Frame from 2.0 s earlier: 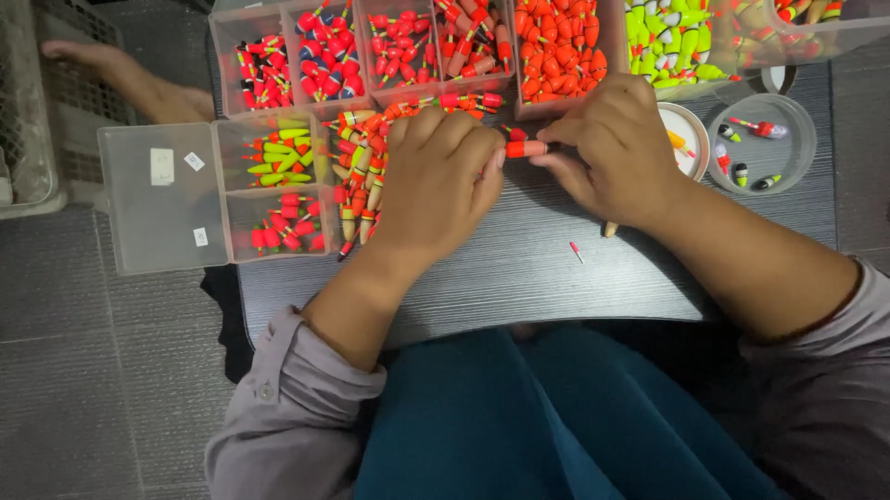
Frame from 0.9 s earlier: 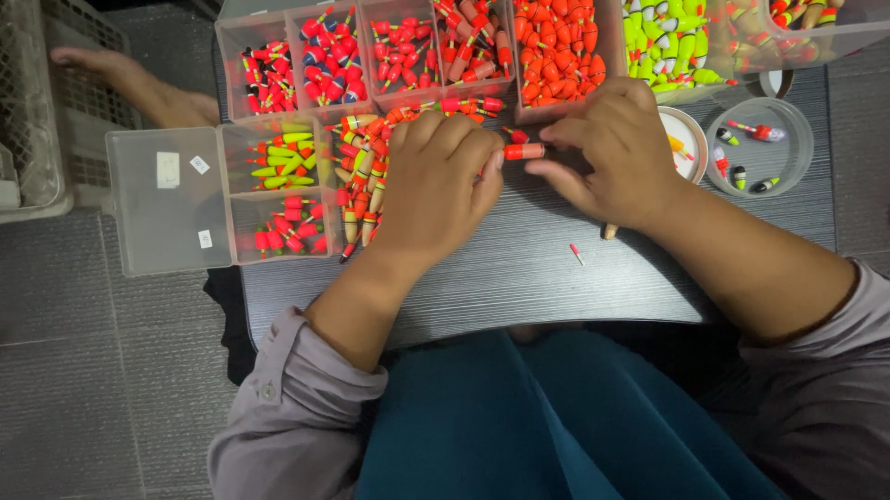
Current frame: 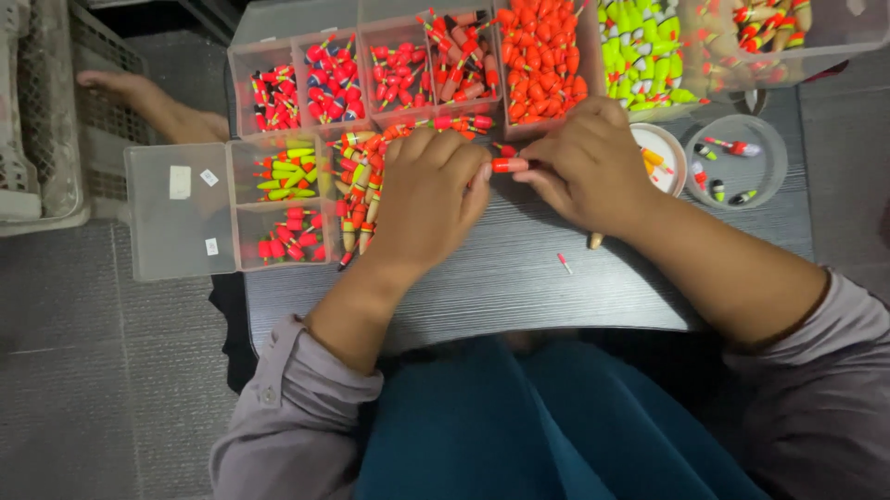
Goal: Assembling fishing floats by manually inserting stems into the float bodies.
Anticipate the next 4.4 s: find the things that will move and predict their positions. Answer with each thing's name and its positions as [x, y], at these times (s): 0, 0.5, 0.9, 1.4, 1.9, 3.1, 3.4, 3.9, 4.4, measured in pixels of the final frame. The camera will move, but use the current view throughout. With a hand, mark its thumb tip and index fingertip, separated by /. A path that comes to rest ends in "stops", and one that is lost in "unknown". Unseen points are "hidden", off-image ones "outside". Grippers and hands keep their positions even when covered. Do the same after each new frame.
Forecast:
red and navy float: hidden [486, 180] [486, 180] [486, 180] [504, 168] [517, 164] [518, 165] [517, 163] [525, 163]
left hand: [484, 174]/[487, 164] [419, 53]/[423, 37] [484, 39]/[484, 1] [499, 83]/[474, 11] [496, 172]/[491, 146] [500, 165]/[499, 162] [500, 166]/[499, 162] [501, 167]/[500, 160] [502, 165]/[511, 156]
right hand: [518, 173]/[527, 152] [531, 165]/[527, 127] [535, 166]/[535, 130] [523, 165]/[520, 135] [514, 176]/[516, 156] [530, 172]/[532, 150] [523, 177]/[530, 146] [527, 171]/[529, 146] [534, 168]/[542, 150]

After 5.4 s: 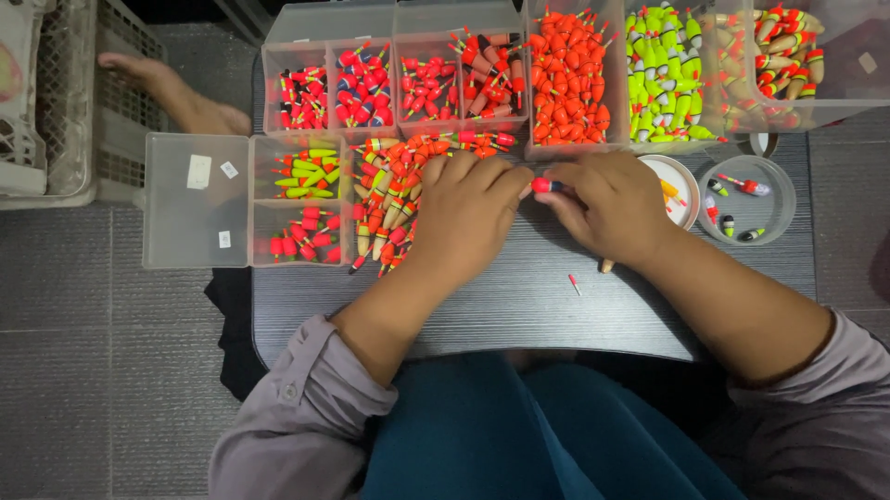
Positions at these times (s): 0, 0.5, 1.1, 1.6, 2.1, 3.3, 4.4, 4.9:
red and navy float: [544, 185] [544, 185] [400, 100] hidden hidden hidden hidden hidden
small red float: hidden hidden [491, 208] [491, 208] [466, 231] [527, 206] [535, 192] [537, 190]
left hand: [522, 185]/[529, 174] [529, 186]/[527, 180] [390, 122]/[395, 122] [478, 181]/[471, 157] [465, 226]/[466, 207] [518, 212]/[513, 205] [531, 208]/[528, 183] [530, 201]/[527, 185]
right hand: [542, 195]/[549, 169] [544, 194]/[551, 172] [513, 210]/[506, 189] [507, 209]/[503, 191] [509, 212]/[509, 196] [527, 215]/[527, 201] [539, 208]/[538, 195] [541, 207]/[536, 191]

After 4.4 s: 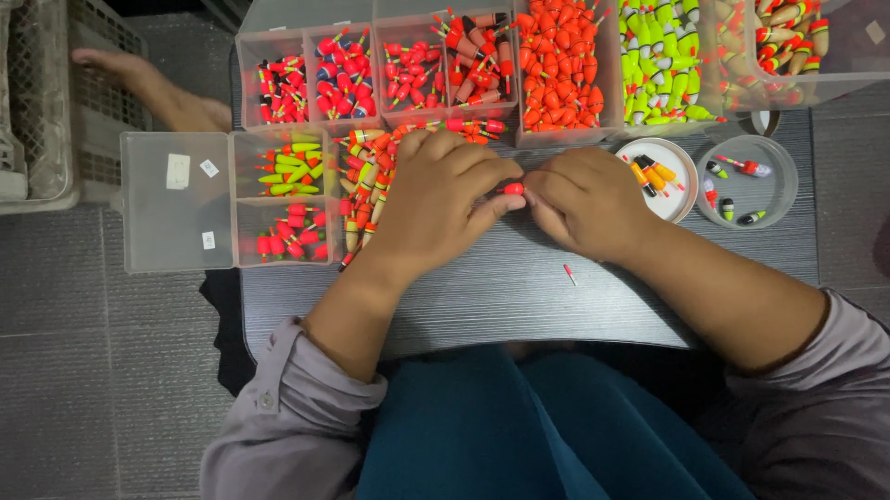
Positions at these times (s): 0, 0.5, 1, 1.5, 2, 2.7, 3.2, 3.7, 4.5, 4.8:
small red float: [513, 189] [515, 187] [530, 192] [501, 144] hidden hidden hidden hidden hidden hidden
left hand: [521, 200]/[518, 173] [519, 193]/[516, 175] [522, 186]/[516, 174] [459, 135]/[470, 121] [451, 188]/[442, 167] [506, 197]/[508, 185] [512, 194]/[513, 189] [507, 193]/[506, 191] [508, 189]/[512, 181] [510, 189]/[514, 181]
right hand: [530, 199]/[529, 185] [532, 197]/[527, 181] [535, 194]/[532, 180] [537, 180]/[537, 164] [531, 186]/[531, 162] [526, 191]/[524, 177] [524, 192]/[530, 176] [522, 197]/[529, 168] [524, 197]/[527, 167] [526, 193]/[532, 173]

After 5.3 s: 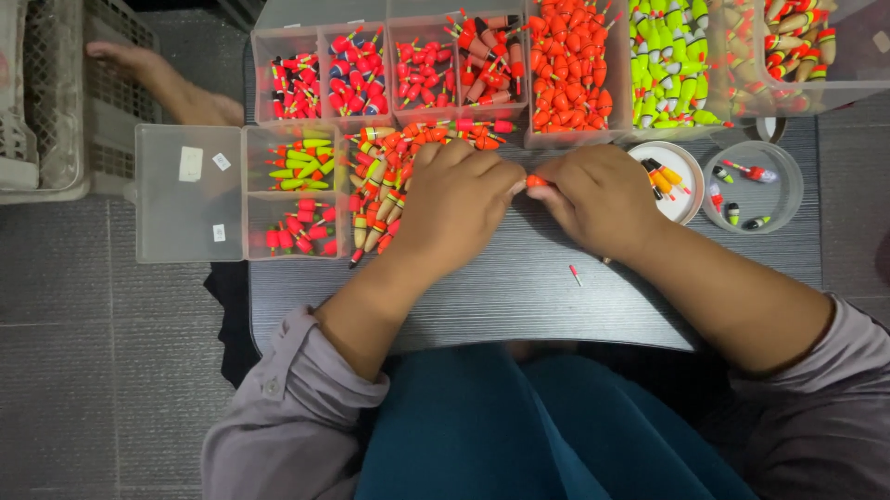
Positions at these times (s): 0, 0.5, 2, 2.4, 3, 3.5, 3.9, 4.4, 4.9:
orange oval float: [537, 182] [555, 161] hidden hidden hidden hidden hidden hidden hidden
left hand: [515, 186]/[520, 177] [474, 169]/[471, 148] [534, 186]/[525, 172] [534, 186]/[529, 169] [531, 184]/[527, 169] [533, 186]/[529, 170] [530, 180]/[532, 169] [362, 114]/[361, 85] [431, 202]/[415, 188]
right hand: [532, 189]/[536, 170] [551, 169]/[550, 145] [544, 190]/[546, 175] [544, 189]/[546, 177] [546, 191]/[542, 174] [546, 189]/[546, 175] [544, 187]/[544, 175] [541, 186]/[540, 165] [537, 188]/[534, 167]

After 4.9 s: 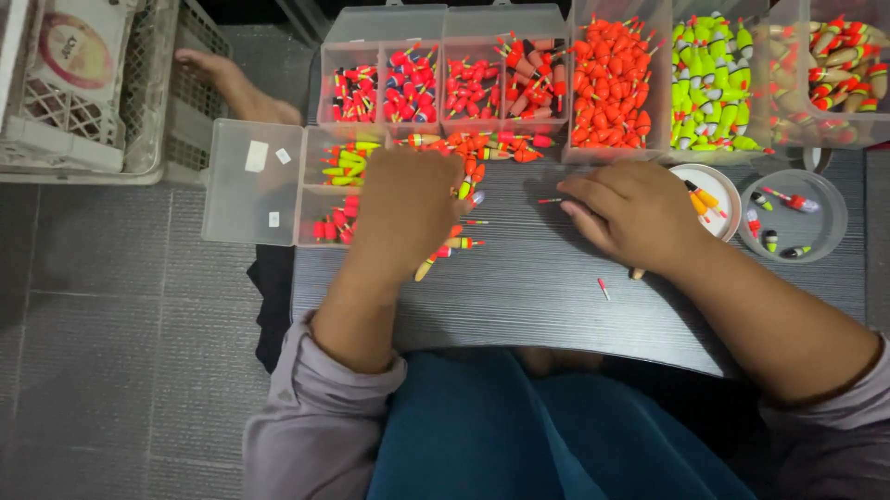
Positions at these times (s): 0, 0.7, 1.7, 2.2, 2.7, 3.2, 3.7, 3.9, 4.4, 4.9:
red and white float: [474, 200] [560, 198] [566, 195] [569, 198] [570, 197] [571, 200] [664, 194] [796, 191] [782, 203] [764, 219]
orange oval float: [526, 156] [526, 156] [526, 156] [526, 156] [526, 156] [526, 156] [526, 156] [526, 156] [532, 169] [575, 210]
left hand: [465, 210]/[451, 196] [541, 205]/[541, 195] [545, 199]/[547, 190] [547, 199]/[547, 191] [548, 198]/[546, 191] [550, 199]/[553, 189] [534, 180]/[534, 156] [512, 175]/[521, 146] [513, 171]/[515, 160] [556, 209]/[559, 199]
right hand: [568, 204]/[566, 184] [564, 206]/[564, 188] [566, 207]/[572, 184] [565, 208]/[571, 187] [561, 212]/[571, 179] [565, 206]/[569, 186] [669, 207]/[664, 193] [799, 204]/[815, 196] [738, 198]/[753, 174] [571, 215]/[571, 195]

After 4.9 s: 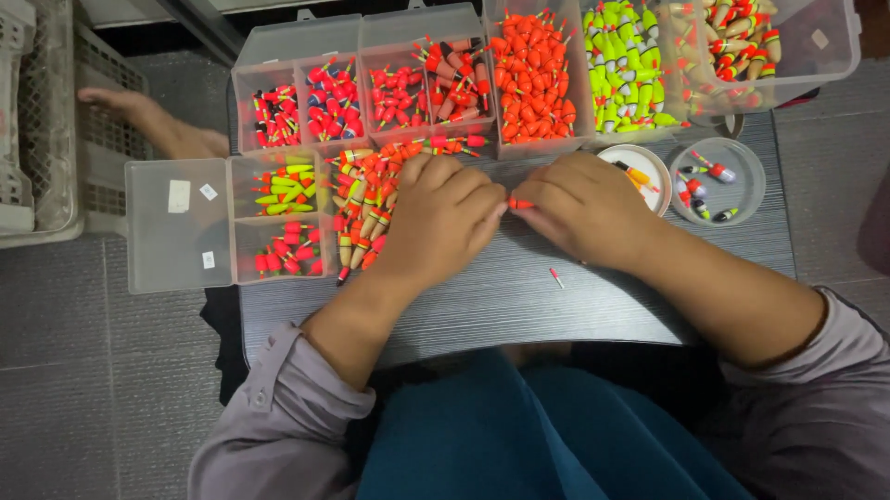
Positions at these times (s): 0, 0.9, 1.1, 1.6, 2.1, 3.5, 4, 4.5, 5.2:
tan float with yellow and orange bands: hidden hidden hidden hidden hidden hidden hidden [442, 171] [516, 191]
left hand: [502, 206]/[504, 195] [502, 197]/[505, 186] [501, 199]/[505, 187] [498, 199]/[505, 188] [500, 200]/[502, 191] [503, 200]/[502, 193] [453, 175]/[450, 145] [431, 177]/[429, 143] [508, 200]/[498, 186]
right hand: [519, 210]/[516, 190] [515, 205]/[519, 177] [518, 205]/[522, 185] [515, 211]/[517, 177] [516, 207]/[520, 186] [515, 211]/[521, 187] [577, 128]/[590, 79] [562, 144]/[568, 103] [526, 193]/[524, 179]

